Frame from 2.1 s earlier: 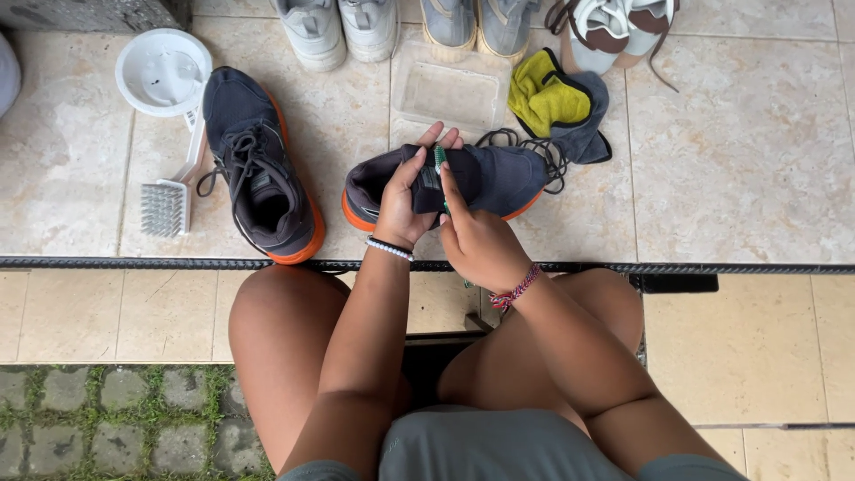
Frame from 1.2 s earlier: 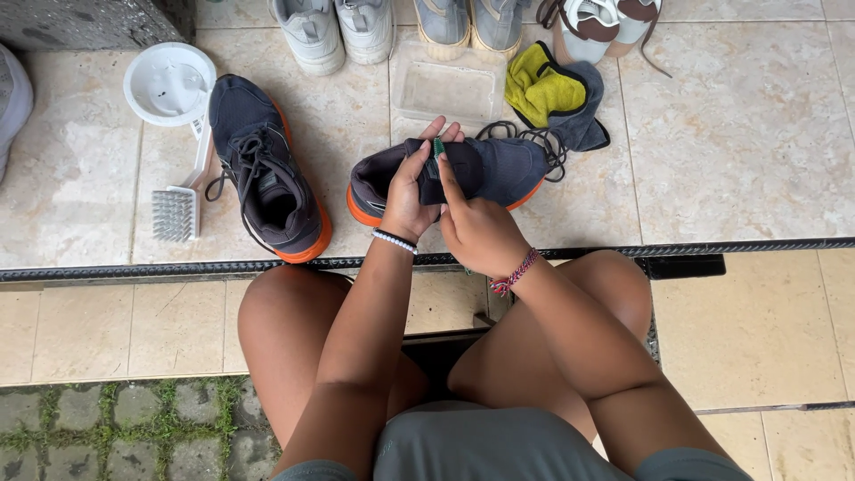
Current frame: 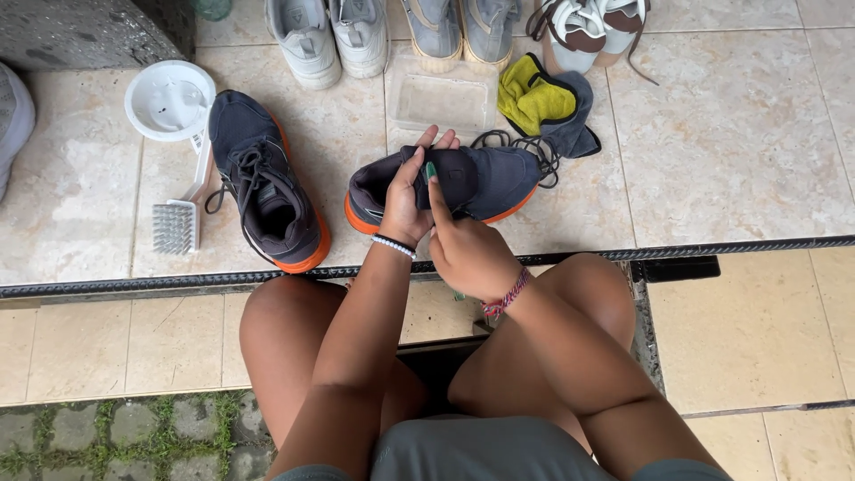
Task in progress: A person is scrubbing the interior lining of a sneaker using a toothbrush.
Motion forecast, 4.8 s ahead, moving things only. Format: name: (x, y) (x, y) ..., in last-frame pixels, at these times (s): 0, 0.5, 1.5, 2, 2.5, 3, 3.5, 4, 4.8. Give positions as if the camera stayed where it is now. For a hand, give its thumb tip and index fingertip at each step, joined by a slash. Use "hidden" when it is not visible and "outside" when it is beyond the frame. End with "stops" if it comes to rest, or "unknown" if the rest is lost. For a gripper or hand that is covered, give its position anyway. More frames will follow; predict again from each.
green toothbrush: (437, 199) (438, 196) (422, 192) (426, 190) (430, 198) (427, 201) (420, 203) (423, 204) (428, 173)
left hand: (424, 153)/(436, 129) (422, 150)/(436, 126) (398, 139)/(438, 124) (402, 140)/(445, 127) (405, 140)/(447, 127) (406, 140)/(448, 129) (405, 141)/(446, 130) (405, 140)/(449, 134) (413, 131)/(439, 125)
right hand: (439, 234)/(431, 182) (445, 226)/(435, 180) (433, 227)/(422, 188) (432, 221)/(425, 187) (437, 228)/(426, 190) (432, 233)/(423, 196) (431, 237)/(418, 195) (431, 236)/(422, 209) (431, 202)/(429, 175)

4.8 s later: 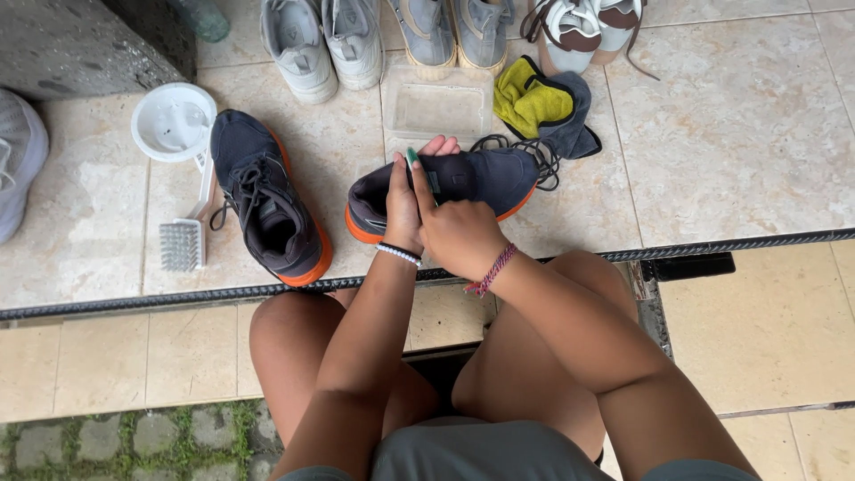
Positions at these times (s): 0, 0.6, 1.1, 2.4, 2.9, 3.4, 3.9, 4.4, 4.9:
green toothbrush: (423, 186) (428, 183) (429, 179) (431, 210) (429, 206) (430, 205) (436, 197) (432, 199) (443, 199)
right hand: (428, 214)/(425, 187) (435, 226)/(423, 164) (436, 216)/(424, 159) (437, 242)/(422, 199) (436, 245)/(420, 191) (431, 243)/(430, 218) (439, 231)/(433, 190) (430, 233)/(434, 213) (449, 232)/(440, 191)

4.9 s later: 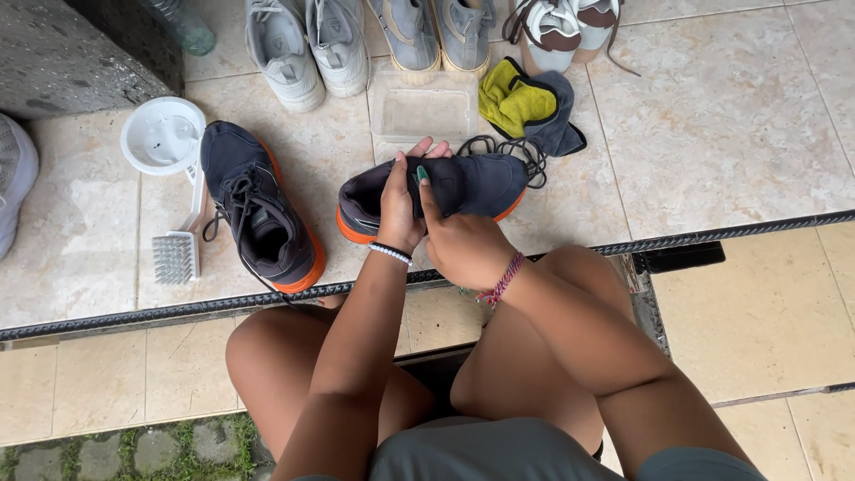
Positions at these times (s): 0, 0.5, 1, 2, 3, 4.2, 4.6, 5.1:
green toothbrush: (430, 203) (425, 206) (431, 213) (434, 198) (452, 149) (440, 131) (440, 131) (443, 141)
left hand: (403, 153)/(431, 139) (403, 155)/(430, 139) (397, 155)/(427, 139) (388, 156)/(420, 138) (432, 179)/(428, 141) (430, 173)/(441, 148) stops
right hand: (437, 235)/(427, 195) (424, 238)/(421, 204) (434, 247)/(428, 200) (444, 235)/(430, 182) (461, 181)/(458, 134) (465, 140)/(445, 129) (466, 135)/(445, 135) (467, 144)/(449, 144)

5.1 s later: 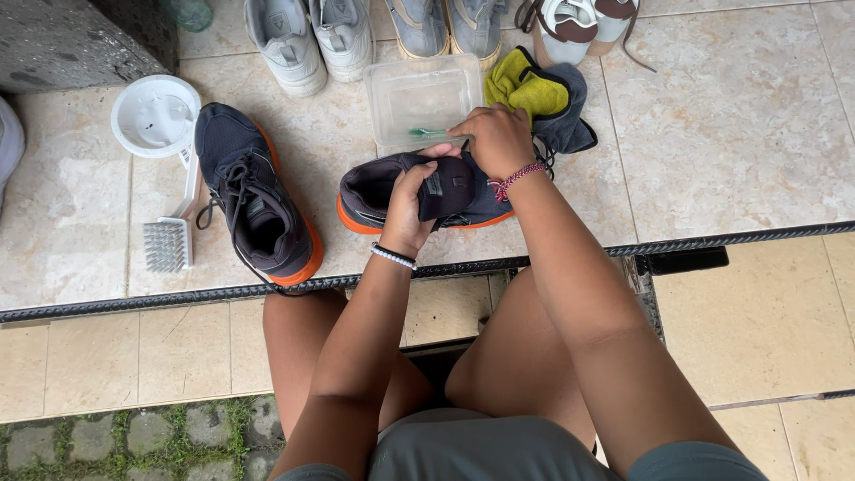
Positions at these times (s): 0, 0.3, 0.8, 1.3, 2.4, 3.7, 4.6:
green toothbrush: (448, 134) (448, 127) (454, 130) (468, 132) (432, 198) (432, 217) (420, 191)
left hand: (434, 167)/(448, 146) (434, 166)/(451, 147) (423, 159)/(443, 139) (406, 154)/(435, 142) (383, 139)/(429, 122) (386, 146)/(432, 129) (389, 146)/(432, 130)
right hand: (473, 138)/(454, 137) (474, 141)/(453, 129) (480, 141)/(461, 128) (484, 149)/(472, 132) (439, 212)/(416, 174) (439, 228)/(420, 196) (426, 208)/(409, 168)

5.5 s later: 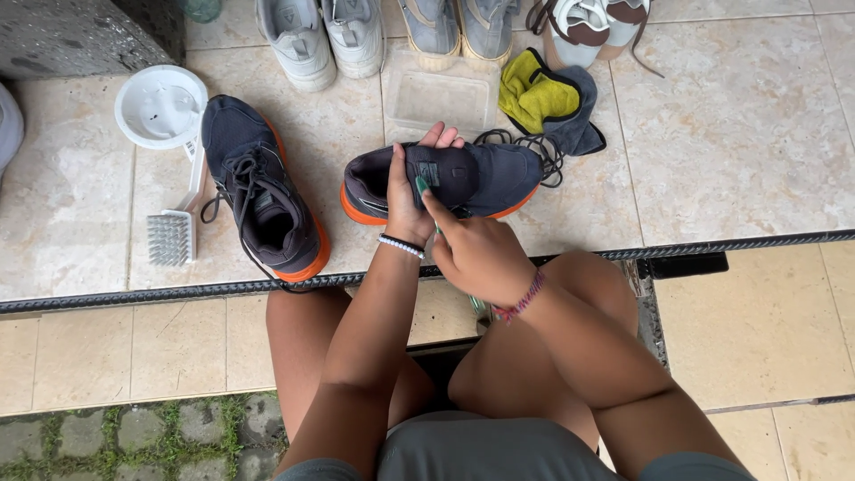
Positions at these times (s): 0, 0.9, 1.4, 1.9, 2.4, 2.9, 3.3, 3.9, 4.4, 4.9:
green toothbrush: (436, 219) (446, 174) (443, 159) (442, 166) (445, 184) (441, 193) (441, 187) (442, 194) (444, 190) (460, 174)
left hand: (397, 142)/(443, 126) (401, 143)/(440, 125) (403, 144)/(441, 127) (402, 144)/(440, 126) (400, 145)/(440, 127) (399, 144)/(441, 125) (408, 145)/(439, 125) (399, 144)/(441, 126) (427, 167)/(438, 125) (463, 194)/(431, 130)
right hand: (441, 235)/(426, 199) (447, 199)/(431, 149) (450, 170)/(442, 155) (454, 188)/(443, 165) (461, 205)/(436, 160) (454, 216)/(432, 173) (457, 212)/(432, 168) (457, 218)/(434, 173) (461, 220)/(437, 175) (473, 203)/(460, 153)

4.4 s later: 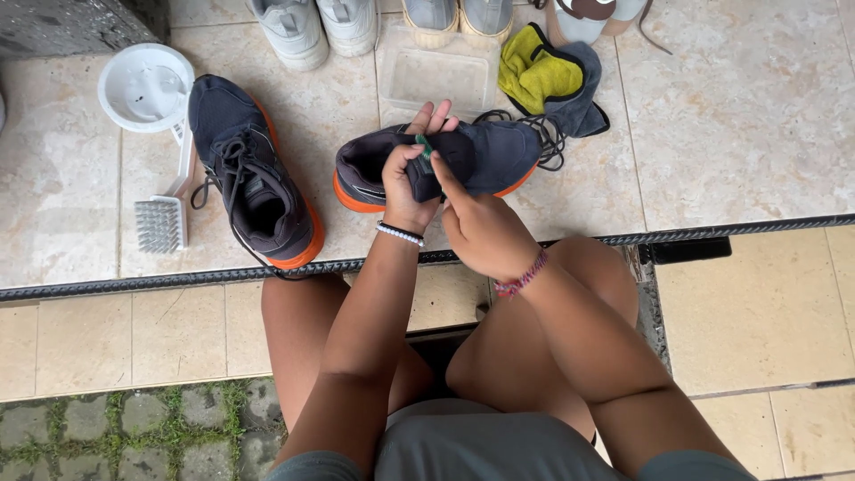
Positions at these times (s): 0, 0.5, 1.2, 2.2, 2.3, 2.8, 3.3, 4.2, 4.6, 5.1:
green toothbrush: (438, 174) (455, 157) (468, 156) (458, 159) (469, 148) (469, 148) (452, 148) (435, 195) (435, 152) (430, 143)
left hand: (422, 150)/(433, 105) (458, 177)/(425, 111) (447, 140)/(448, 142) (413, 152)/(436, 125) (412, 151)/(436, 122) (411, 149)/(434, 121) (406, 142)/(426, 132) (416, 153)/(430, 142) (405, 136)/(431, 124) (406, 134)/(433, 131)
right hand: (456, 205)/(430, 158) (469, 187)/(455, 134) (477, 182)/(465, 133) (466, 188)/(450, 133) (474, 176)/(462, 127) (474, 171)/(464, 127) (458, 173)/(445, 124) (447, 236)/(429, 178) (439, 189)/(432, 131) (432, 180)/(430, 122)

